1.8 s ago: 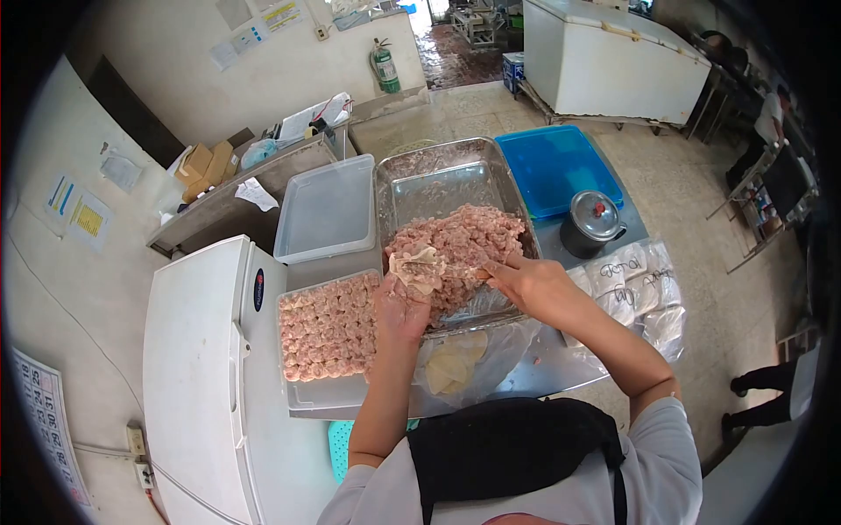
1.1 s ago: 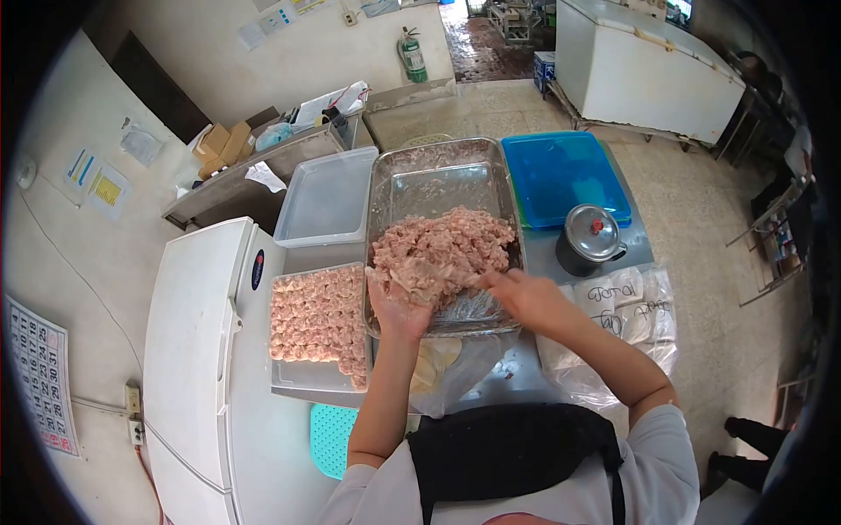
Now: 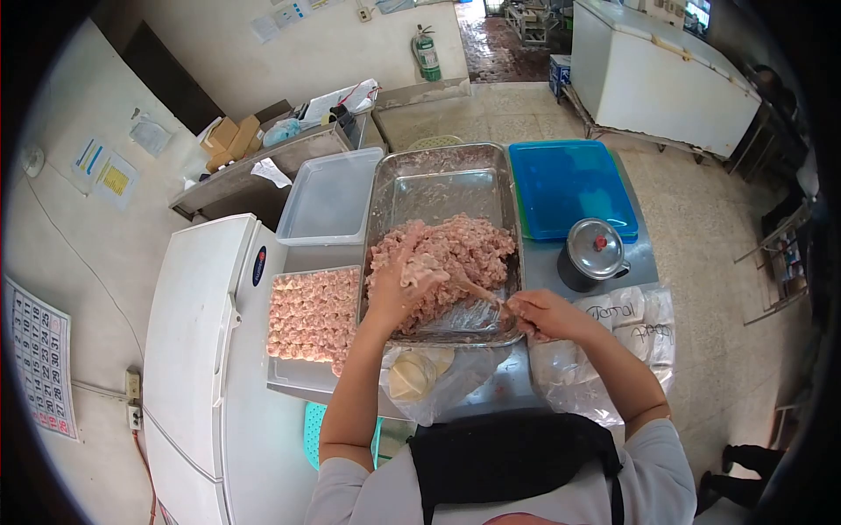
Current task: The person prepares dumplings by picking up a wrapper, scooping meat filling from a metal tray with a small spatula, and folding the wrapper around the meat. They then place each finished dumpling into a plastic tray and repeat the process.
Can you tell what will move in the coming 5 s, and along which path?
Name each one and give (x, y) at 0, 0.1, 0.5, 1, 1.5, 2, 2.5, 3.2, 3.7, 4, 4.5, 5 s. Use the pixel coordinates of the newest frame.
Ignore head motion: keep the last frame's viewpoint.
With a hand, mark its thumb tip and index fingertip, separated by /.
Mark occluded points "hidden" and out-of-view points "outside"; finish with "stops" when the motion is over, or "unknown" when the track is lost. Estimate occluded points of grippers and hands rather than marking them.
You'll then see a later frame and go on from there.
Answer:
small metal spatula: (484, 293) (481, 290) (470, 292) (495, 281) (463, 292) (467, 318) (403, 373) (304, 389) (389, 400) (381, 402) (366, 401) (370, 396)
dumpling wrapper with meat filling: (422, 272) (424, 273) (418, 283) (406, 282) (416, 289) (420, 319) (362, 358) (288, 371) (324, 380) (331, 379) (320, 371) (311, 375)
left hand: (437, 273)/(425, 239) (442, 284)/(431, 243) (439, 296)/(438, 269) (421, 293)/(410, 272) (433, 304)/(424, 276) (439, 334)/(435, 308) (382, 376)/(378, 342) (295, 393)/(301, 362) (322, 391)/(321, 358) (330, 387)/(327, 350) (316, 381)/(318, 349) (308, 375)/(308, 349)
right hand: (514, 301)/(506, 314) (508, 301)/(499, 319) (501, 310)/(491, 290) (519, 290)/(517, 277) (498, 305)/(489, 295) (503, 338)/(496, 317) (437, 392)/(435, 374) (327, 417)/(333, 400) (402, 438)/(412, 427) (396, 437)/(404, 426) (382, 436)/(390, 424) (382, 429)/(391, 419)

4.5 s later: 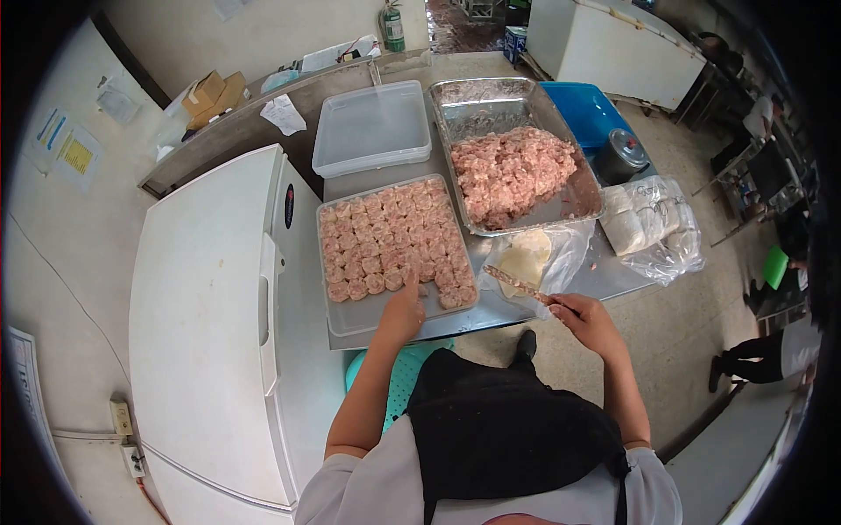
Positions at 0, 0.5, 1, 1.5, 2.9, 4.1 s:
small metal spatula: (520, 285) (528, 273) (548, 226) (574, 162) (560, 170) (598, 149)
dumpling wrapper with meat filling: hidden hidden hidden hidden (515, 186) (558, 149)
left hand: (418, 306)/(416, 265) (411, 300)/(411, 262) (427, 294)/(423, 259) (500, 253)/(493, 249) (500, 173)/(505, 168) (569, 150)/(545, 133)
right hand: (555, 311)/(552, 300) (558, 298)/(556, 289) (581, 244)/(575, 239) (588, 165)/(590, 166) (583, 178)/(578, 193) (622, 160)/(612, 159)

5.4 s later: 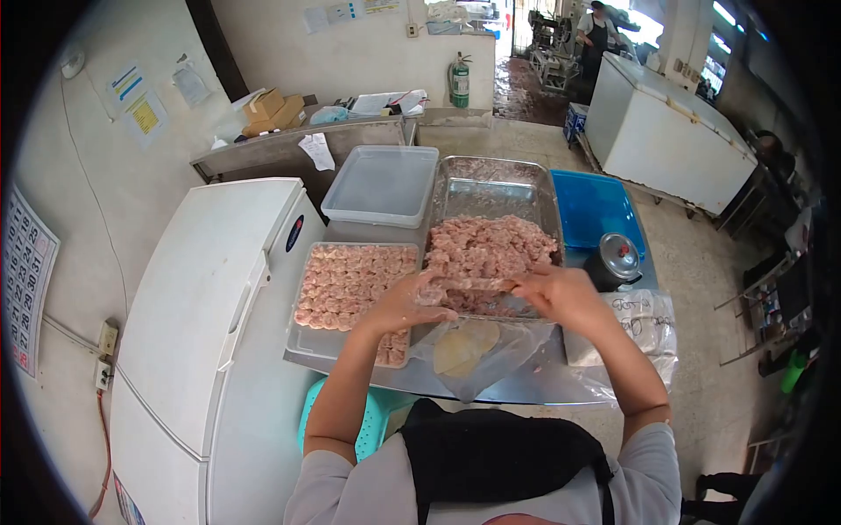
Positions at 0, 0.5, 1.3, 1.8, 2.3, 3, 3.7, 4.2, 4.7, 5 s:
small metal spatula: (481, 283) (456, 305) (488, 318) (499, 311) (508, 304) (503, 271) (497, 276) (545, 284) (545, 271) (543, 272)
dumpling wrapper with meat filling: (431, 291) (343, 324) (365, 334) hidden hidden hidden hidden hidden hidden hidden
dumpling wrapper with meat filling: hidden hidden hidden hidden (459, 350) (459, 267) (461, 257) (502, 274) (491, 265) (509, 262)
left hand: (448, 315)/(439, 293) (352, 343)/(346, 314) (365, 348)/(356, 313) (365, 341)/(362, 313) (455, 351)/(452, 343) (437, 252)/(458, 244) (433, 233)/(462, 236) (519, 297)/(522, 266) (510, 280)/(502, 264) (527, 276)/(522, 252)
right hand: (523, 297)/(522, 290) (476, 329)/(476, 317) (509, 349)/(508, 339) (531, 314)/(534, 316) (532, 301)/(536, 307) (513, 284)/(505, 289) (529, 300)/(526, 282) (569, 296)/(560, 290) (567, 278)/(566, 270) (574, 283)/(565, 274)

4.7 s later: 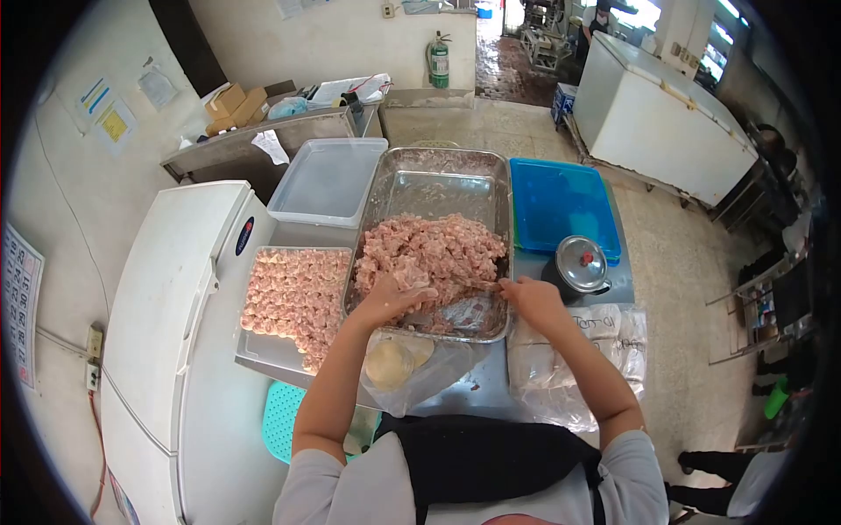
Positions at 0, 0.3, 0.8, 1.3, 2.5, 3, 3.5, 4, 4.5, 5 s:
small metal spatula: (481, 285) (462, 295) (480, 280) (433, 316) (384, 362) (337, 338) (403, 322) (391, 322) (385, 290) (364, 295)
dumpling wrapper with meat filling: (411, 281) (418, 284) (412, 284) (383, 311) (289, 341) hidden hidden hidden hidden hidden
dumpling wrapper with meat filling: hidden hidden hidden hidden hidden hidden (392, 362) (355, 349) (341, 271) (349, 272)
left hand: (430, 298)/(427, 278) (438, 302)/(437, 271) (429, 302)/(422, 272) (399, 332)/(396, 305) (295, 353)/(277, 318) (322, 350)/(319, 321) (389, 365)/(384, 358) (337, 342)/(348, 337) (299, 265)/(335, 252) (314, 248)/(357, 248)
right hand: (508, 293)/(507, 283) (499, 311)/(492, 297) (499, 295)/(498, 284) (471, 327)/(469, 309) (397, 396)/(401, 387) (368, 365)/(370, 355) (425, 328)/(430, 328) (409, 326)/(419, 325) (400, 310)/(399, 296) (398, 324)/(402, 302)

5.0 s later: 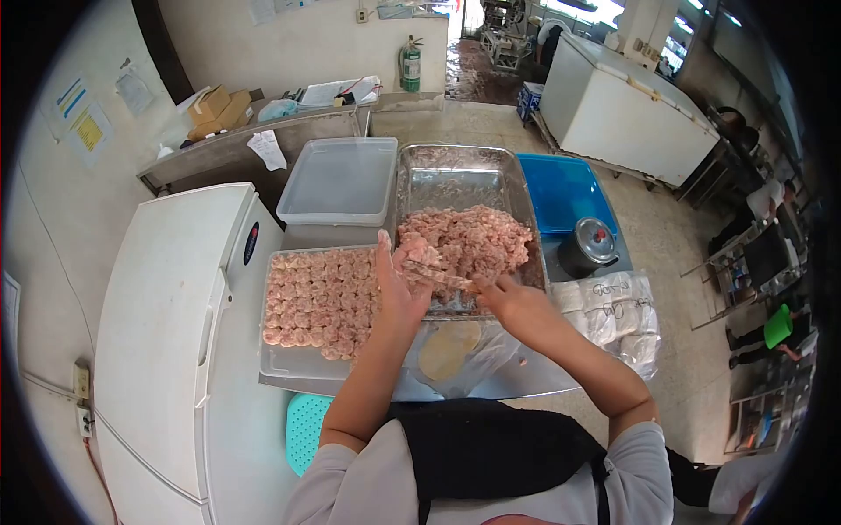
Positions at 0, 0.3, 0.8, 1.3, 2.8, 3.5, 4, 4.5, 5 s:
small metal spatula: (449, 278) (512, 269) (531, 263) (527, 275) (467, 326) (482, 288) (462, 300) (452, 310) (477, 283)
dumpling wrapper with meat filling: (415, 261) (454, 256) (463, 270) (472, 281) (321, 344) hidden hidden hidden hidden
dumpling wrapper with meat filling: hidden hidden hidden hidden hidden hidden hidden (441, 354) (416, 294)
left hand: (377, 239)/(418, 237) (465, 263)/(450, 226) (479, 286)/(471, 269) (490, 291)/(486, 254) (326, 358)/(305, 330) (316, 359)/(292, 329) (348, 339)/(338, 315) (436, 353)/(433, 350) (382, 278)/(418, 273)
right hand: (490, 300)/(488, 279) (538, 283)/(527, 282) (542, 285)/(535, 276) (558, 292)/(548, 284) (490, 354)/(490, 355) (502, 285)/(502, 286) (493, 306)/(494, 306) (472, 310)/(483, 314) (499, 295)/(493, 295)

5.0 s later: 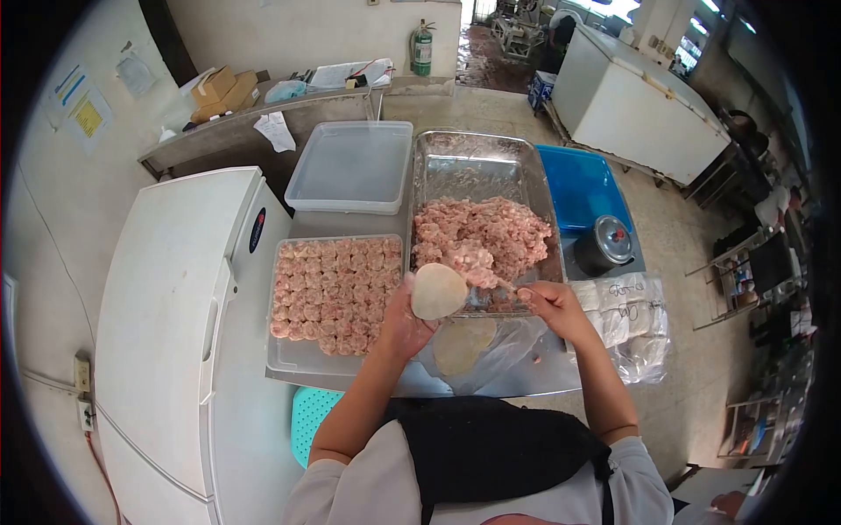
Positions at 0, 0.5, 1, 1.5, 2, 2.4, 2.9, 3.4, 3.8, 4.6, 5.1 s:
small metal spatula: (502, 282) (512, 271) (569, 251) (552, 266) (565, 269) (532, 274) (490, 306) (442, 327) (438, 343) (465, 331) (485, 290)
dumpling wrapper with meat filling: (438, 291) (452, 268) (509, 257) (511, 268) (514, 275) (497, 270) (421, 277) (404, 304) (296, 335) (307, 347) hidden
left hand: (402, 274)/(440, 269) (406, 260)/(448, 244) (483, 244)/(495, 225) (527, 285)/(513, 249) (539, 290)/(521, 252) (518, 286)/(504, 253) (445, 303)/(421, 241) (425, 334)/(423, 286) (309, 352)/(295, 320) (314, 352)/(291, 322) (458, 313)/(458, 285)
right hand: (524, 296)/(517, 295) (549, 292)/(550, 280) (590, 268)/(580, 250) (576, 277)/(566, 262) (591, 283)/(583, 272) (561, 291)/(555, 278) (515, 329)/(515, 310) (482, 357)/(479, 339) (469, 377)/(470, 361) (488, 364)/(490, 352) (521, 315)/(522, 310)

